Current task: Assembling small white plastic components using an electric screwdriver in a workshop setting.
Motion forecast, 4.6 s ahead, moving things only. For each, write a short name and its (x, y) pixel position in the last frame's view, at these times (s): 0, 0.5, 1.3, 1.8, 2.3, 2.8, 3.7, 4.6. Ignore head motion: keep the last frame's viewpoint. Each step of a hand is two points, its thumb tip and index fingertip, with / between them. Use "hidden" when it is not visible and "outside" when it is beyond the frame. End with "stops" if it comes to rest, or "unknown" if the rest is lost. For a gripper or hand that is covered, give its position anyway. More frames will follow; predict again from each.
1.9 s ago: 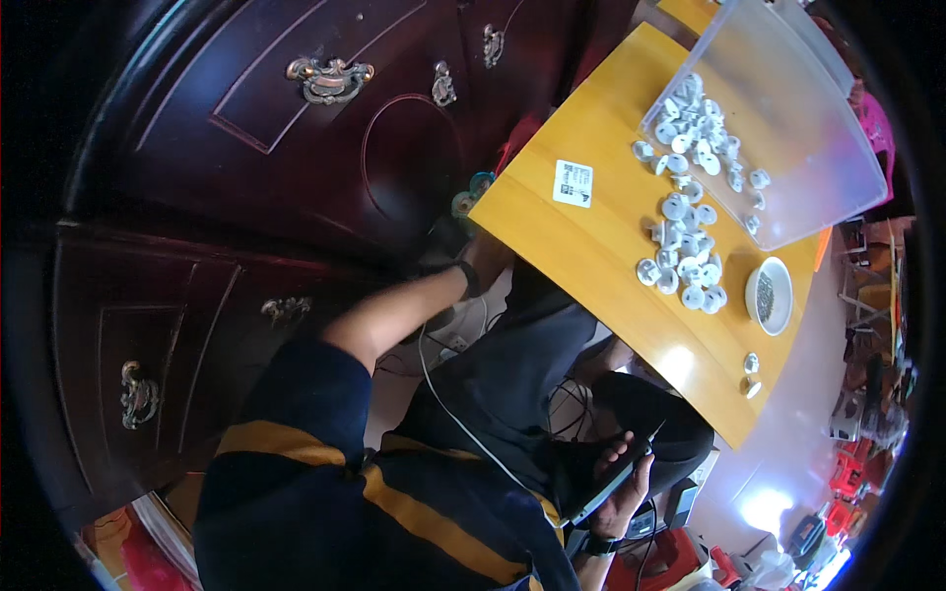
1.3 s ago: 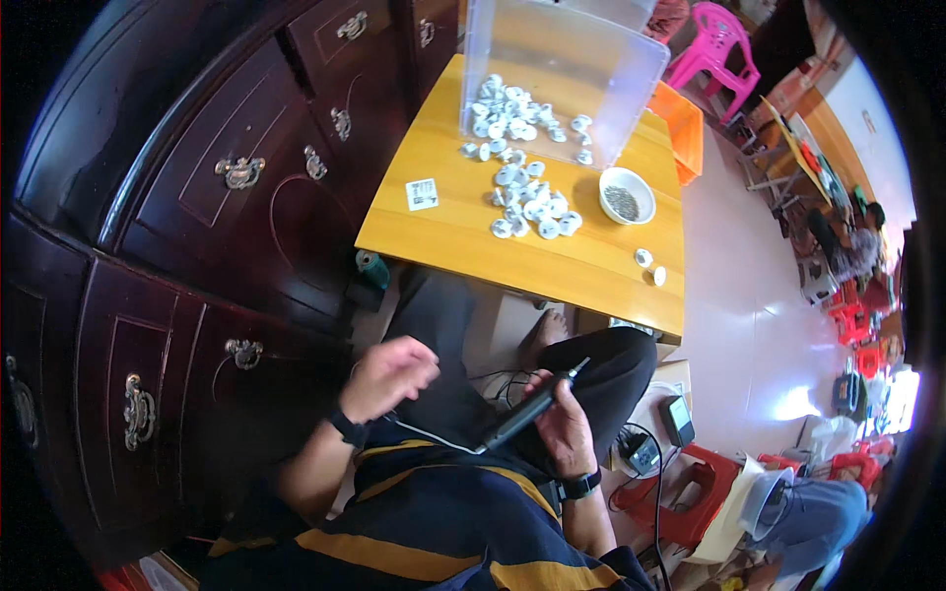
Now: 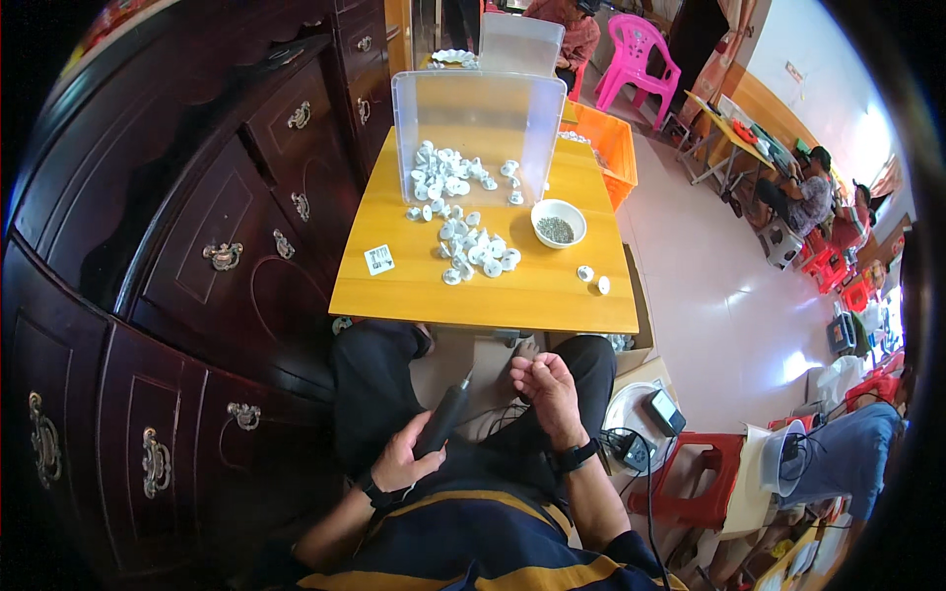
black electric screwdriver: (442, 421) (449, 433) (457, 440) (460, 441) (456, 440) (450, 411) (446, 404) (460, 387)
white round plastic component: hidden hidden hidden hidden hidden hidden (515, 265) (522, 283)
left hand: (444, 456)/(443, 419) (446, 462)/(450, 424) (454, 470)/(456, 431) (457, 461)/(459, 436) (450, 452)/(460, 445) (442, 427)/(451, 414) (453, 433)/(449, 408) (467, 416)/(466, 396)
right hand: (537, 362)/(535, 359) (519, 375)/(518, 369) (518, 377)/(520, 375) (509, 384)/(511, 380) (502, 380)/(504, 374) (525, 318)/(525, 302) (514, 271)/(524, 270) (519, 284)/(516, 275)

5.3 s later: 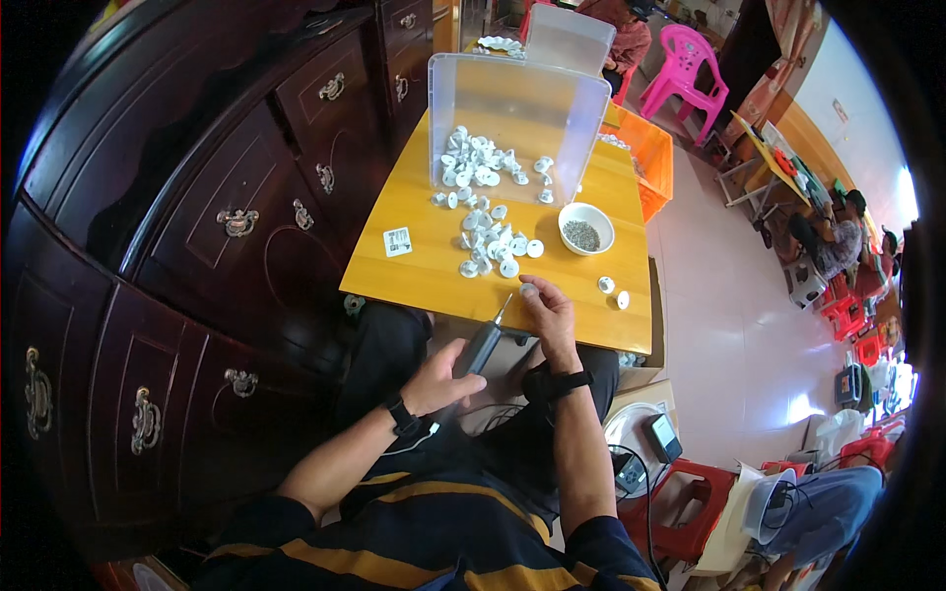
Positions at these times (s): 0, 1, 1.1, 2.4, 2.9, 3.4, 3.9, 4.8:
black electric screwdriver: (477, 352) (483, 348) (485, 348) (485, 349) (484, 348) (485, 344) (485, 342) (418, 388)
white round plastic component: (529, 291) (528, 292) (528, 293) (525, 296) (524, 296) (524, 296) (524, 295) (589, 302)
left hand: (484, 380)/(479, 360) (491, 367)/(489, 352) (491, 367)/(490, 352) (486, 361)/(490, 354) (487, 359)/(489, 354) (488, 357)/(491, 351) (487, 355)/(491, 349) (417, 412)/(427, 390)
right hand: (525, 288)/(522, 277) (521, 295)/(520, 280) (521, 296)/(520, 281) (520, 298)/(518, 284) (516, 297)/(516, 284) (519, 298)/(519, 285) (518, 296)/(518, 283) (588, 301)/(589, 293)

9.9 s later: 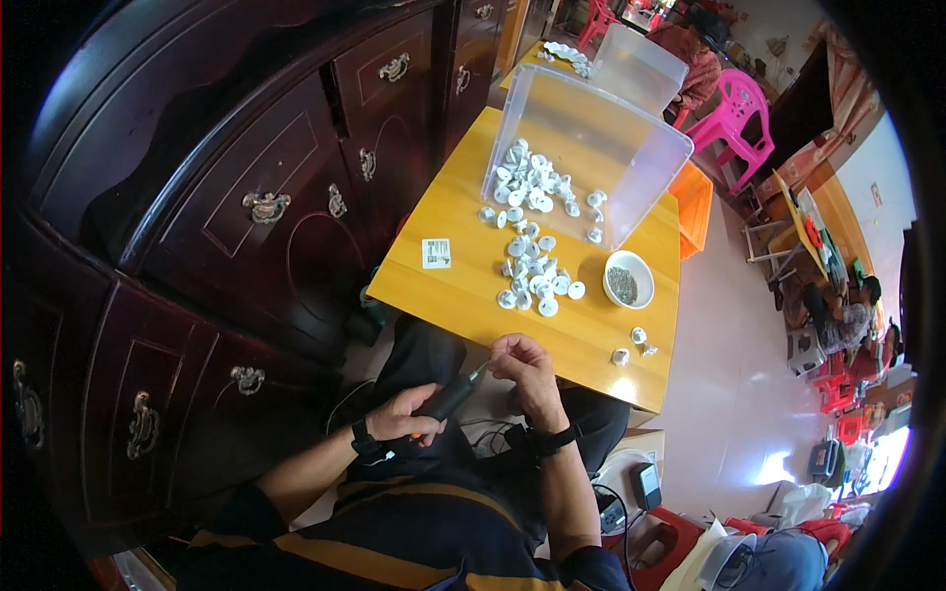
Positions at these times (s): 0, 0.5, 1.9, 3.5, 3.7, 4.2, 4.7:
black electric screwdriver: (445, 400) (441, 411) (476, 386) (491, 376) (493, 375) (493, 376) (467, 374)
white round plastic component: (548, 307) (548, 307) (547, 322) (544, 327) (546, 326) (545, 328) (513, 319)
left hand: (438, 429)/(449, 410) (433, 437)/(447, 419) (475, 414)/(480, 394) (495, 398)/(498, 379) (495, 396)/(498, 380) (496, 397)/(498, 379) (468, 392)/(474, 377)
right hand: (498, 355)/(497, 351) (498, 370)/(497, 360) (544, 323)/(546, 311) (537, 332)/(538, 318) (540, 331)/(540, 317) (539, 331)/(539, 317) (511, 322)/(511, 310)

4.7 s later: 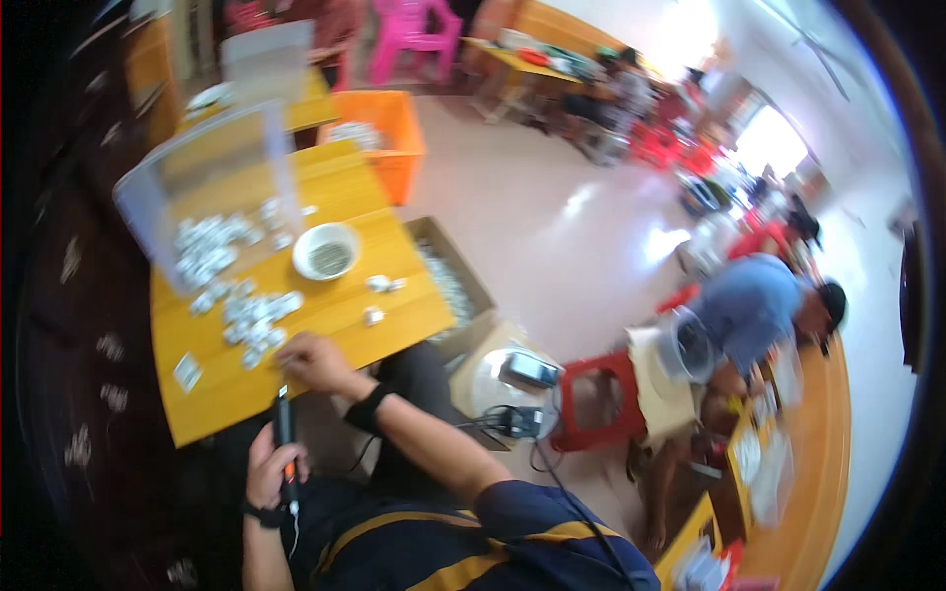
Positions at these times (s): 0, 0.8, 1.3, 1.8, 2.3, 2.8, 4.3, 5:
black electric screwdriver: (285, 436) (288, 428) (288, 427) (285, 423) (289, 422) (290, 419) (287, 466) (287, 463)
white round plastic component: (285, 362) (294, 354) (294, 354) (293, 356) (295, 355) (293, 352) hidden (380, 317)
left hand: (297, 448)/(294, 432) (288, 436)/(296, 416) (289, 436)/(296, 416) (288, 435)/(293, 414) (289, 432)/(294, 413) (290, 429)/(298, 411) (297, 484)/(294, 461) (303, 481)/(299, 459)
right hand: (291, 363)/(284, 355) (295, 360)/(289, 353) (294, 360)/(289, 353) (293, 360)/(288, 352) (293, 359)/(287, 351) (292, 356)/(288, 349) (356, 328)/(351, 314) (602, 589)/outside

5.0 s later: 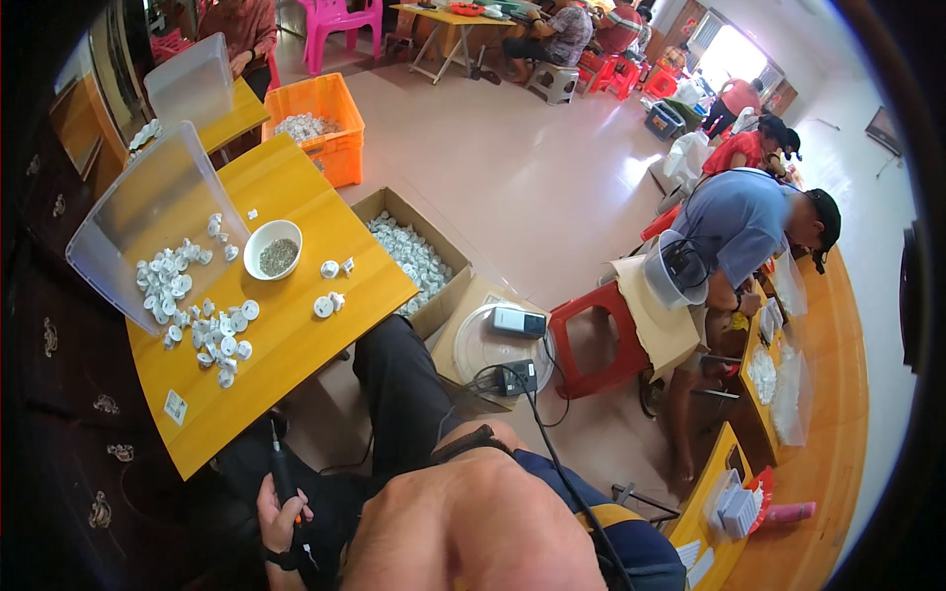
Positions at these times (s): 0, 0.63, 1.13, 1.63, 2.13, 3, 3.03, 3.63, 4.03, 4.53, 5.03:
black electric screwdriver: (282, 479) (292, 481) (296, 479) (296, 478) (285, 494) (272, 519) (274, 517) (293, 510) stops
left hand: (302, 492)/(293, 471) (310, 496)/(300, 471) (315, 496)/(304, 476) (313, 496)/(304, 474) (301, 505)/(291, 489) (293, 527)/(279, 512) (295, 525)/(281, 510) (313, 519)/(298, 499) stops
right hand: outside (263, 268)/(269, 255) (295, 252)/(296, 248) (292, 255)/(295, 250) (268, 258)/(274, 250) (293, 330)/(295, 327) stops

